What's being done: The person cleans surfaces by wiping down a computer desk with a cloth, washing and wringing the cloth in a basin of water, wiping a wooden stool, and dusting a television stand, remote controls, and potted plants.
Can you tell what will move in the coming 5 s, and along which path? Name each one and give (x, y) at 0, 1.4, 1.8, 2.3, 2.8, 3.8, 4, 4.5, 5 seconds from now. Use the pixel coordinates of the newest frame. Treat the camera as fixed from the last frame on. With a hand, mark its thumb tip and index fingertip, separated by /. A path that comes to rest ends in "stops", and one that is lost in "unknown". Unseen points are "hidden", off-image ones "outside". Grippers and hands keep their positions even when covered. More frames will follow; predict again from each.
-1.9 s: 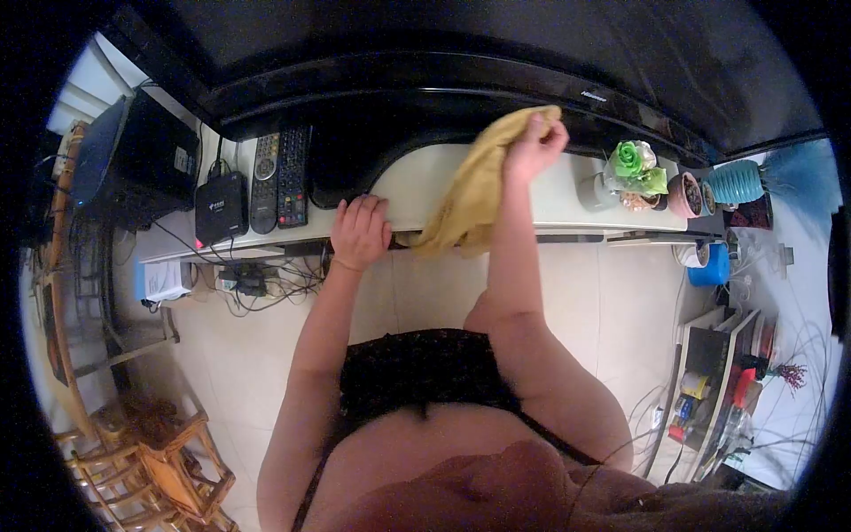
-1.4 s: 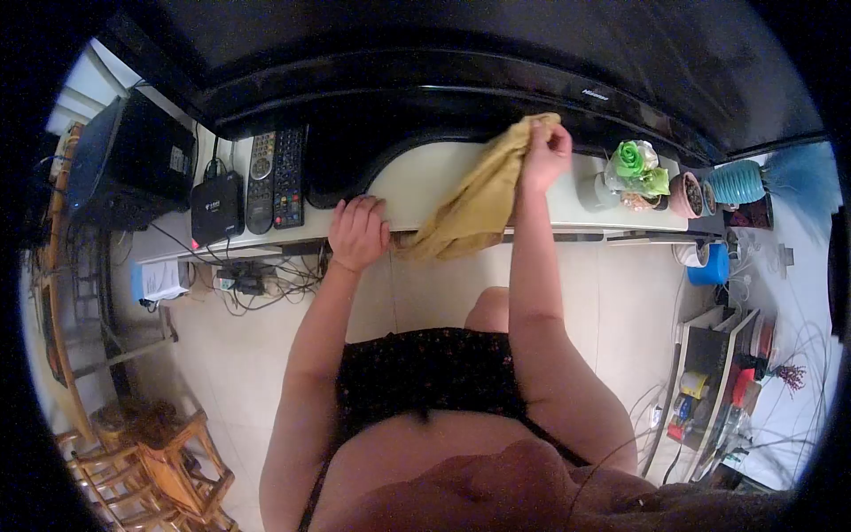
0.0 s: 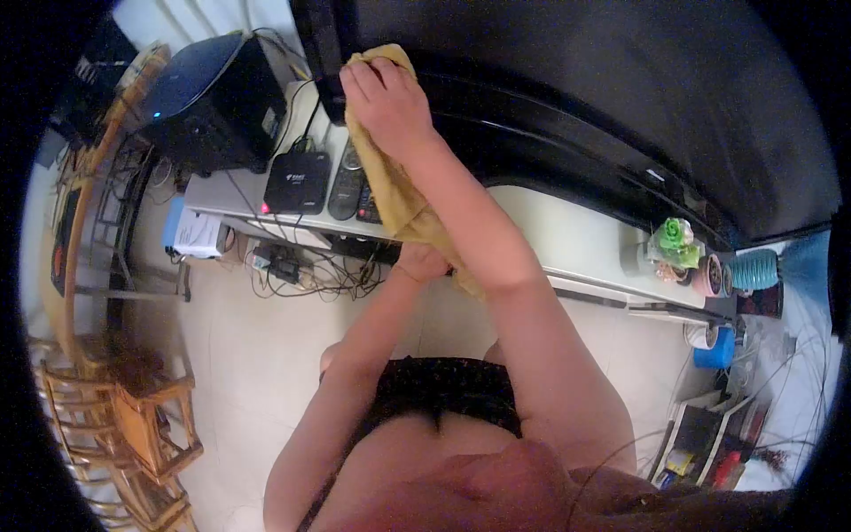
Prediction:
yellow cloth: (392, 186) (602, 234) (524, 212) (526, 227) (575, 280) (566, 253) (561, 255) (556, 248) (587, 238)
left hand: (466, 239)/(468, 208) (459, 239)/(461, 225) (458, 241)/(462, 226) (456, 244)/(460, 228) (453, 238)/(461, 225) (452, 238)/(457, 229) (453, 240)/(458, 229) (452, 240)/(458, 228) (641, 276)/(637, 236)
right hand: (359, 93)/(347, 69) (665, 190)/(668, 176) (481, 242)/(482, 212) (497, 242)/(505, 201) (577, 244)/(594, 220) (599, 189)/(606, 196) (607, 190)/(615, 196) (529, 209)/(547, 178) (552, 261)/(560, 230)

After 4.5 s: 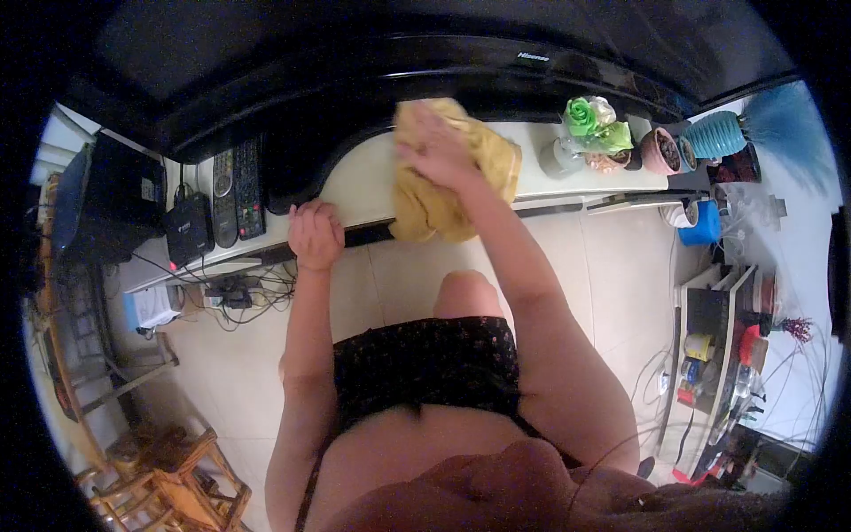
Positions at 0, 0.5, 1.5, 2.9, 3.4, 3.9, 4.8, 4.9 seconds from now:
yellow cloth: (449, 180) (482, 156) (552, 174) (587, 188) (557, 177) (581, 178) (595, 161) (593, 160)
vase of green and white roses: (585, 136) (583, 133) (376, 140) (374, 131) stops
tan pot with brown succulent: (610, 158) (610, 158) (610, 158) (616, 146) (533, 166) (524, 159) stops
left hand: (332, 218)/(331, 204) (568, 176)/(550, 132) (406, 188)/(381, 158) (620, 174)/(609, 108) (551, 194)/(530, 125) (537, 186)/(516, 124) (540, 190)/(510, 129) (539, 190)/(511, 130)
right hand: (401, 152)/(413, 111) (446, 196)/(445, 159) (498, 153)/(525, 125) (536, 187)/(537, 157) (527, 134)/(533, 105) (600, 119)/(609, 111) (600, 130)/(623, 125) (601, 122)/(625, 119)

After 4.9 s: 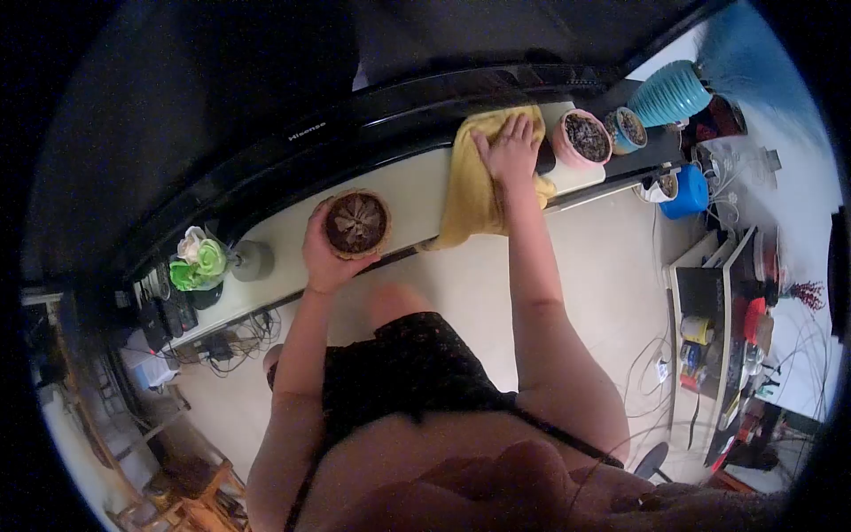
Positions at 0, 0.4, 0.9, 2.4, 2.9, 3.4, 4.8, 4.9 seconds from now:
yellow cloth: (479, 180) (486, 186) (477, 186) (446, 204) (450, 225) (363, 302) (429, 288) (432, 297)
tan pot with brown succulent: (356, 223) (358, 223) (359, 224) (317, 241) (314, 240) (340, 248) (383, 272) (393, 277)
left hand: (378, 254)/(330, 204) (375, 250)/(331, 203) (372, 250)/(332, 206) (336, 264)/(289, 231) (333, 265)/(284, 228) (354, 271)/(309, 233) (402, 314)/(342, 237) (412, 315)/(355, 245)
right hand: (477, 133)/(518, 114) (504, 145)/(529, 126) (385, 174)/(397, 144) (402, 208)/(428, 174) (438, 201)/(459, 172) (362, 332)/(376, 279) (455, 242)/(430, 218) (463, 263)/(443, 236)

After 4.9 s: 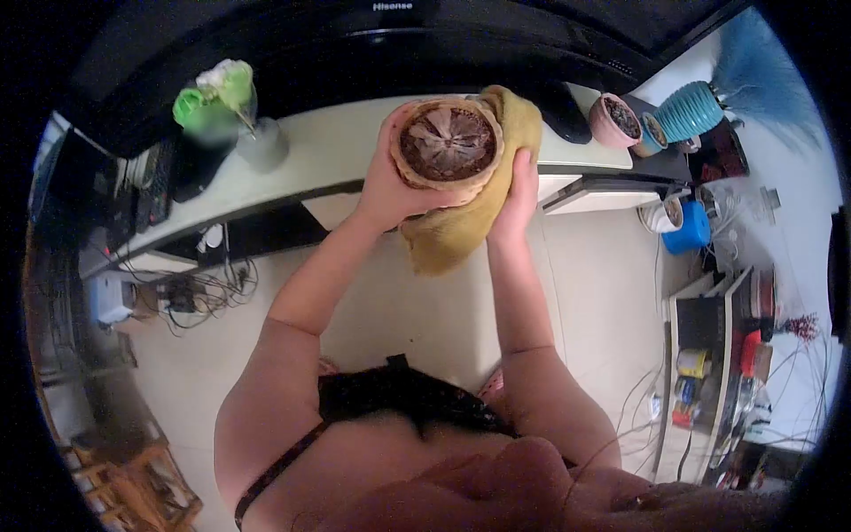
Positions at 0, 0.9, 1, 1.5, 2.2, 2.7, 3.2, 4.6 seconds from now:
yellow cloth: (479, 199) (558, 236) (538, 237) (514, 244) (499, 251) (507, 227) (508, 241) (511, 216)
tan pot with brown succulent: (448, 148) (528, 176) (525, 176) (500, 185) (487, 188) (503, 161) (495, 169) (488, 172)
left hand: (460, 199)/(412, 104) (536, 230)/(498, 135) (535, 229)/(485, 133) (515, 239)/(469, 148) (473, 232)/(472, 136) (515, 213)/(459, 122) (505, 222)/(468, 130) (497, 206)/(456, 130)
right hand: (528, 151)/(505, 130) (585, 225)/(588, 188) (548, 220)/(570, 189) (558, 192)/(563, 165) (532, 173)/(503, 157) (543, 212)/(555, 183) (560, 176)/(559, 151) (526, 192)/(538, 162)

